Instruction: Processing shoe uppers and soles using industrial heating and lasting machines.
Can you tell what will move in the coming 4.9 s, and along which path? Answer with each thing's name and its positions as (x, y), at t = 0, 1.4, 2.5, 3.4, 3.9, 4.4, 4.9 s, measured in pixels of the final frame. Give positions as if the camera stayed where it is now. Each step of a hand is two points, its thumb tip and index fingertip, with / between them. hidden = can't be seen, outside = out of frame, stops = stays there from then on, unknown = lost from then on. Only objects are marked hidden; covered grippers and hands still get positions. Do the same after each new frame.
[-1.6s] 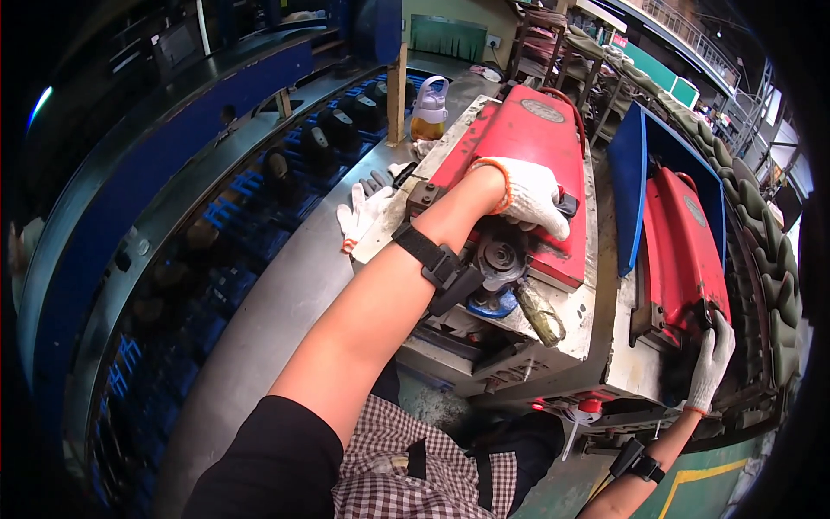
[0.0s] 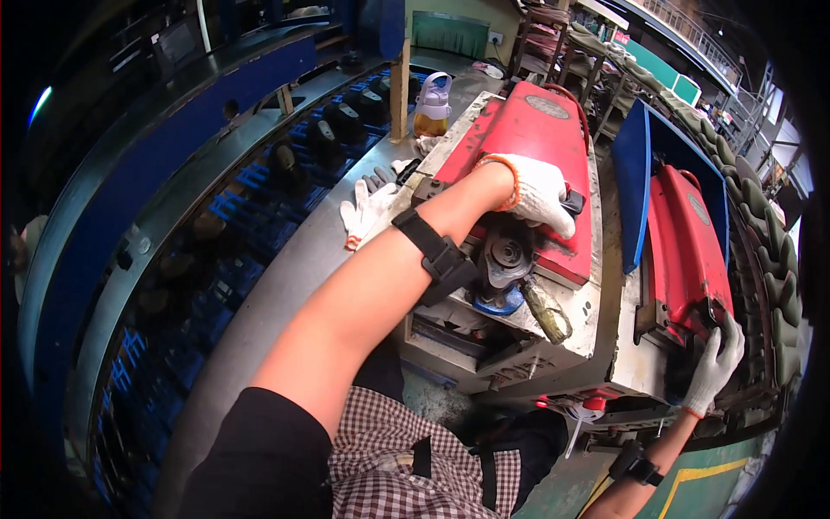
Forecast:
red press lid: (534, 158) (587, 88) (567, 73) stops
black shoe on green last: hidden (513, 175) (281, 193) (212, 220) hidden hidden hidden
black shoe on green last: hidden hidden hidden hidden hidden (231, 210) (225, 228)
left hand: (565, 235)/(533, 223) (598, 68)/(596, 24) (284, 180)/(277, 181) (224, 201)/(205, 240) (217, 216)/(215, 222) (249, 208)/(214, 211) (203, 223)/(221, 220)
right hand: (716, 330)/(725, 311) (512, 173)/(544, 145) (578, 269)/(591, 232) (568, 297)/(577, 276) (551, 301)/(558, 278) (543, 297)/(549, 277) (555, 291)/(560, 272)

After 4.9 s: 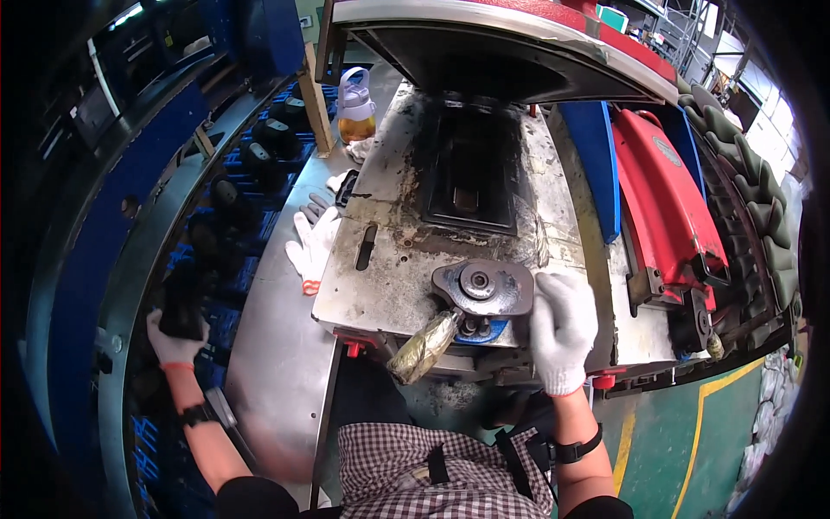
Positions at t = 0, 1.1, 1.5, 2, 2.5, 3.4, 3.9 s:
red press lid: (506, 47) (506, 47) (553, 40) (526, 93) (479, 136) (472, 140) (471, 139)
cam lock lever with taped handle: (425, 346) (425, 346) (425, 346) (425, 346) (428, 350) (549, 330) (528, 323)
black shoe on green last: (183, 301) (485, 130) (471, 134) (471, 179) hidden hidden hidden
left hand: (159, 306)/(176, 295) (302, 169)/(294, 116) outside (616, 47)/(576, 63) (538, 229)/(506, 219) (527, 245)/(515, 226) (533, 236)/(498, 217)
right hand: (542, 297)/(544, 278) (478, 146)/(500, 115) (447, 155)/(478, 127) (517, 368)/(510, 360) (451, 363)/(391, 329) (573, 359)/(582, 341) (539, 345)/(546, 308)

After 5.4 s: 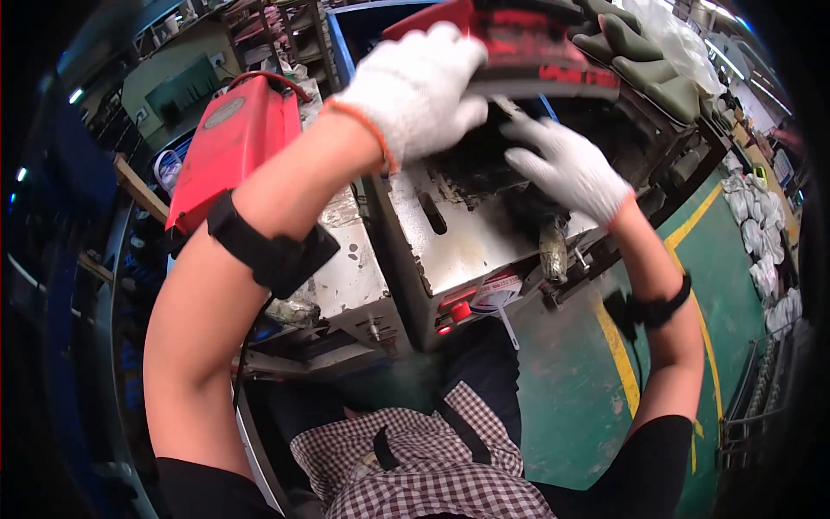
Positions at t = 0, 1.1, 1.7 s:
red press lid: (519, 54) (388, 21) (388, 21)
black shoe on green last: (499, 143) (192, 291) (125, 364)
left hand: (472, 101)/(470, 59) (167, 406)/(181, 323) (135, 357)/(135, 365)
right hand: (517, 157)/(513, 133) (352, 272)/(342, 232) (308, 265)/(301, 244)

